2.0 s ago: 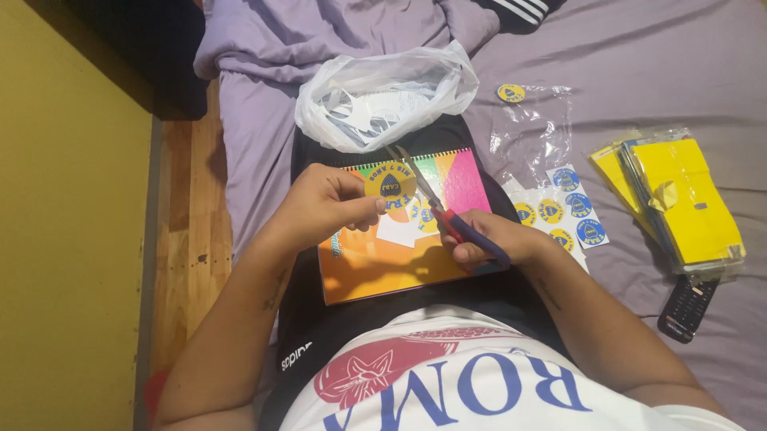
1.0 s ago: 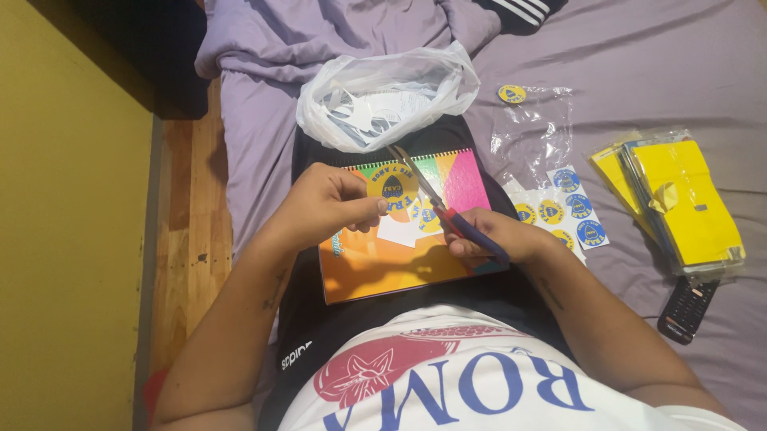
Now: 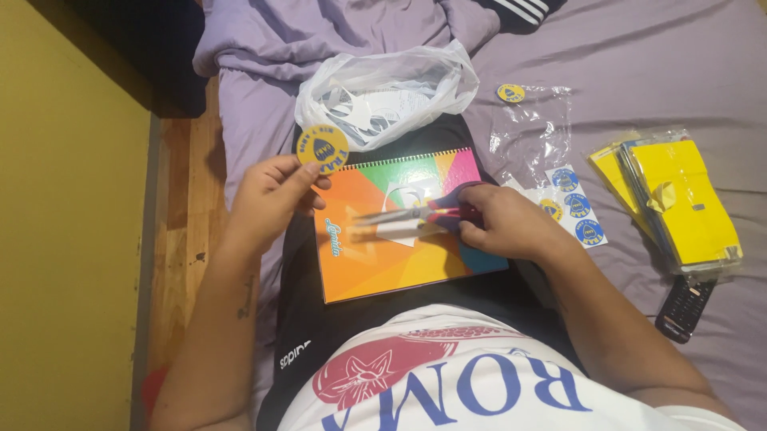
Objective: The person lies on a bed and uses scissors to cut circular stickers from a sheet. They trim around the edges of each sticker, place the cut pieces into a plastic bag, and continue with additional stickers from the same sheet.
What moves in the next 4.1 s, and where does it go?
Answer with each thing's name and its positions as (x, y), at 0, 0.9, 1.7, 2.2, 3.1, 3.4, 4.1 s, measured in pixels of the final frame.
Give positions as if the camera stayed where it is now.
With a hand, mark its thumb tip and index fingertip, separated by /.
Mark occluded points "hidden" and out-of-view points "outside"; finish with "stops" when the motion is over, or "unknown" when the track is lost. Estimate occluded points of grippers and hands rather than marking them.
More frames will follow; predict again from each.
red and blue scissors: (425, 215) (430, 236) stops
round yellow sticker: (322, 148) (333, 152) (335, 167) (341, 167) (552, 233) (540, 223) (536, 200)
white paper offcut: (401, 211) (401, 208) (387, 108) (381, 114) stops
left hand: (314, 164)/(324, 174) (325, 165)/(332, 173) (328, 179)/(335, 195) (339, 178)/(344, 188) (367, 191)/(370, 187) (361, 193)/(364, 189) (359, 195)/(361, 190)
right hand: (459, 228)/(457, 206) (428, 197)/(441, 184) (408, 79)/(413, 83) (402, 105)/(403, 97) (558, 226)/(560, 230) (541, 221)/(545, 226) (542, 199)/(538, 204)

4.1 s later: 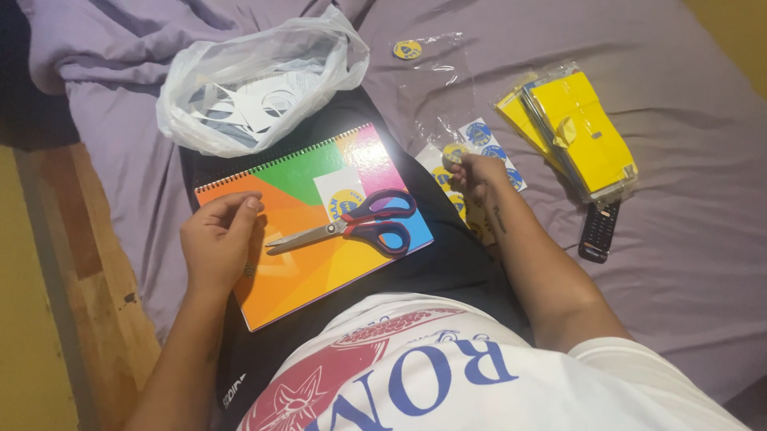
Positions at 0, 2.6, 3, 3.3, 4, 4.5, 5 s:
red and blue scissors: (345, 226) (345, 226) (345, 226) (345, 226) (375, 206) (397, 161) (395, 149)
yellow sticker on white paper square: (342, 196) (342, 196) (342, 196) (342, 196) (296, 199) (264, 216) (240, 213)
clear plastic bag: (436, 86) (459, 99) (438, 108) stops
left hand: (255, 200)/(256, 194) (252, 197)/(257, 191) (264, 201)/(266, 194) (307, 199)/(302, 189) (283, 204)/(272, 176) (251, 222)/(193, 189) (226, 221)/(207, 220)
right hand: (461, 155)/(459, 160) (533, 94)/(534, 88) (507, 134)/(539, 125) (415, 184)/(409, 164) (417, 213)/(398, 190) (409, 194)/(407, 164) (365, 201)/(373, 185)

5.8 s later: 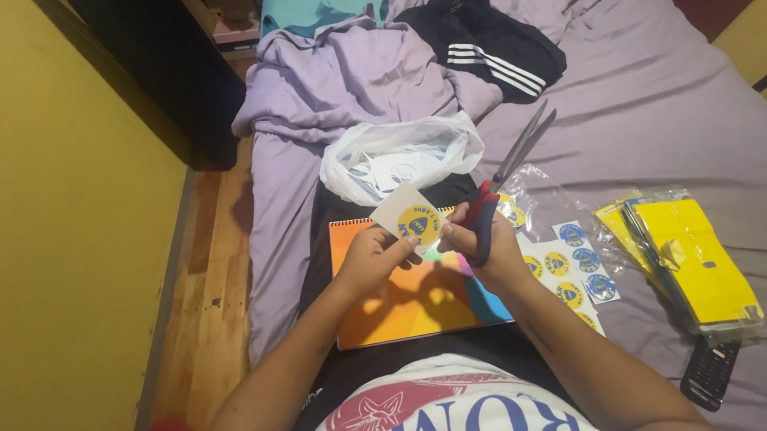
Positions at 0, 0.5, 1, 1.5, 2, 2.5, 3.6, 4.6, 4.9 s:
red and blue scissors: (490, 193) (446, 246) (436, 242) (440, 243) (440, 248) (440, 246) (445, 251) stops
yellow sticker on white paper square: (410, 220) (372, 178) (388, 190) (391, 196) (395, 200) (394, 199) stops
left hand: (415, 237)/(414, 247) (389, 196)/(393, 210) (408, 209)/(412, 221) (412, 216)/(415, 225) (412, 221)/(416, 232) (414, 222)/(415, 232) (410, 225)/(410, 225) (403, 227)/(402, 224) (397, 227)/(397, 223)
right hand: (444, 228)/(454, 218) (435, 291)/(423, 280) (424, 292)/(416, 286) (419, 283)/(423, 284) (425, 299)/(421, 294) (425, 286)/(428, 288) (429, 286)/(436, 290) (430, 289)/(439, 295) (434, 290)/(446, 293)

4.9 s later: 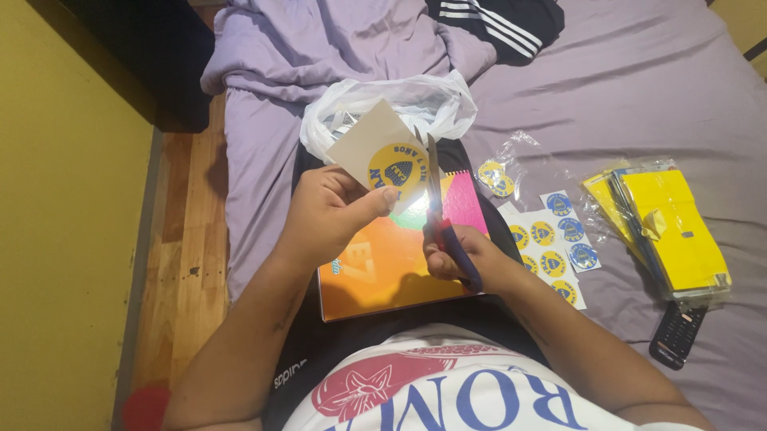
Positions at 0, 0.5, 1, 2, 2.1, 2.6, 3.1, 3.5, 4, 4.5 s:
yellow sticker on white paper square: (383, 157) (382, 158) (380, 159) (381, 157) (381, 157) (393, 144) (408, 146) stops
left hand: (388, 194)/(388, 190) (388, 197)/(387, 198) (375, 196)/(375, 193) (383, 191)/(381, 191) (383, 191)/(380, 193) (393, 191)/(384, 199) (401, 182)/(402, 201) (405, 191)/(408, 210) (401, 190)/(403, 207) (394, 194)/(399, 201)
right hand: (424, 260)/(436, 264) (428, 262)/(441, 266) (427, 262)/(439, 266) (434, 265)/(447, 268) (435, 266)/(450, 269) (427, 261)/(446, 273) (432, 262)/(418, 270) (429, 257)/(424, 267) (424, 249)/(431, 263) (427, 252)/(434, 266)

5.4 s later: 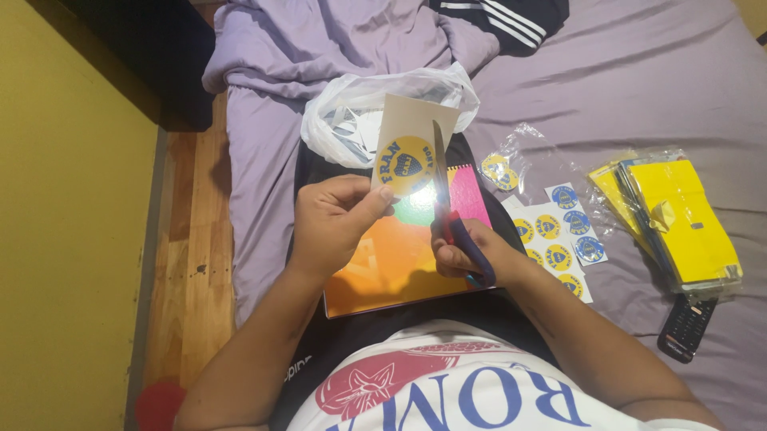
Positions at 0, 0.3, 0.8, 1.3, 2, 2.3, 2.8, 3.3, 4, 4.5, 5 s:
red and blue scissors: (448, 214) (450, 215) (451, 215) (451, 215) (453, 218) (453, 218) (453, 217) (451, 220) (432, 214) (438, 210) (438, 210)
yellow sticker on white paper square: (411, 148) (410, 149) (409, 148) (409, 150) (406, 152) (406, 154) (404, 155) (402, 156) (395, 139) (408, 149) (408, 150)
left hand: (390, 190)/(393, 197) (388, 190)/(391, 195) (381, 189)/(387, 190) (381, 191)/(383, 193) (372, 191)/(375, 192) (370, 190)/(374, 191) (369, 187)/(372, 187) (363, 185)/(367, 183) (396, 158)/(394, 188) (411, 173)/(407, 198) (408, 176)/(405, 193)
right hand: (432, 250)/(443, 263) (436, 252)/(448, 265) (440, 254)/(454, 264) (447, 255)/(461, 265) (445, 256)/(472, 266) (447, 257)/(474, 266) (446, 254)/(475, 266) (443, 258)/(473, 268) (421, 250)/(444, 267) (421, 246)/(433, 259) (422, 243)/(434, 257)

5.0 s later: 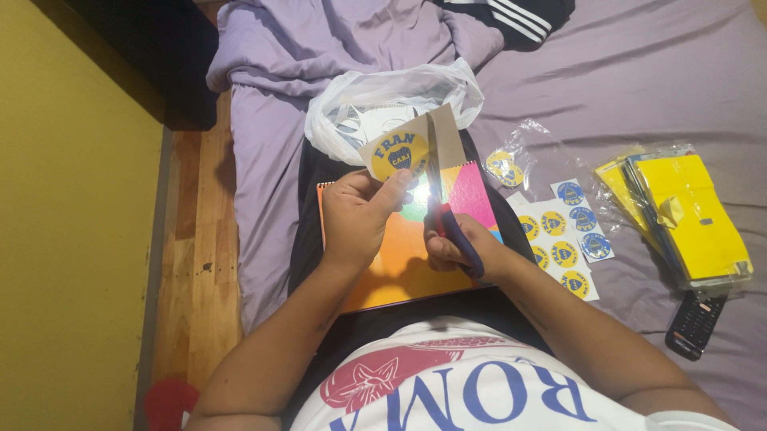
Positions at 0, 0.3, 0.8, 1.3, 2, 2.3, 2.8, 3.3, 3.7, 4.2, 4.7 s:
yellow sticker on white paper square: (410, 147) (408, 149) (405, 151) (401, 153) (400, 159) (399, 164) (398, 165) (399, 158) (402, 156) (406, 161) (404, 164)
left hand: (410, 173)/(407, 191) (404, 172)/(402, 185) (400, 173)/(395, 189) (389, 178)/(383, 194) (387, 183)/(377, 199) (389, 185)/(379, 200) (387, 190)/(377, 204) (390, 183)/(385, 186) (403, 173)/(401, 196) (407, 185)/(406, 202) (403, 186)/(403, 201)
right hand: (425, 240)/(437, 254) (425, 240)/(440, 253) (429, 242)/(447, 254) (432, 245)/(455, 255) (437, 248)/(465, 257) (439, 251)/(466, 260) (444, 251)/(472, 257) (441, 248)/(467, 257) (427, 244)/(449, 257) stops

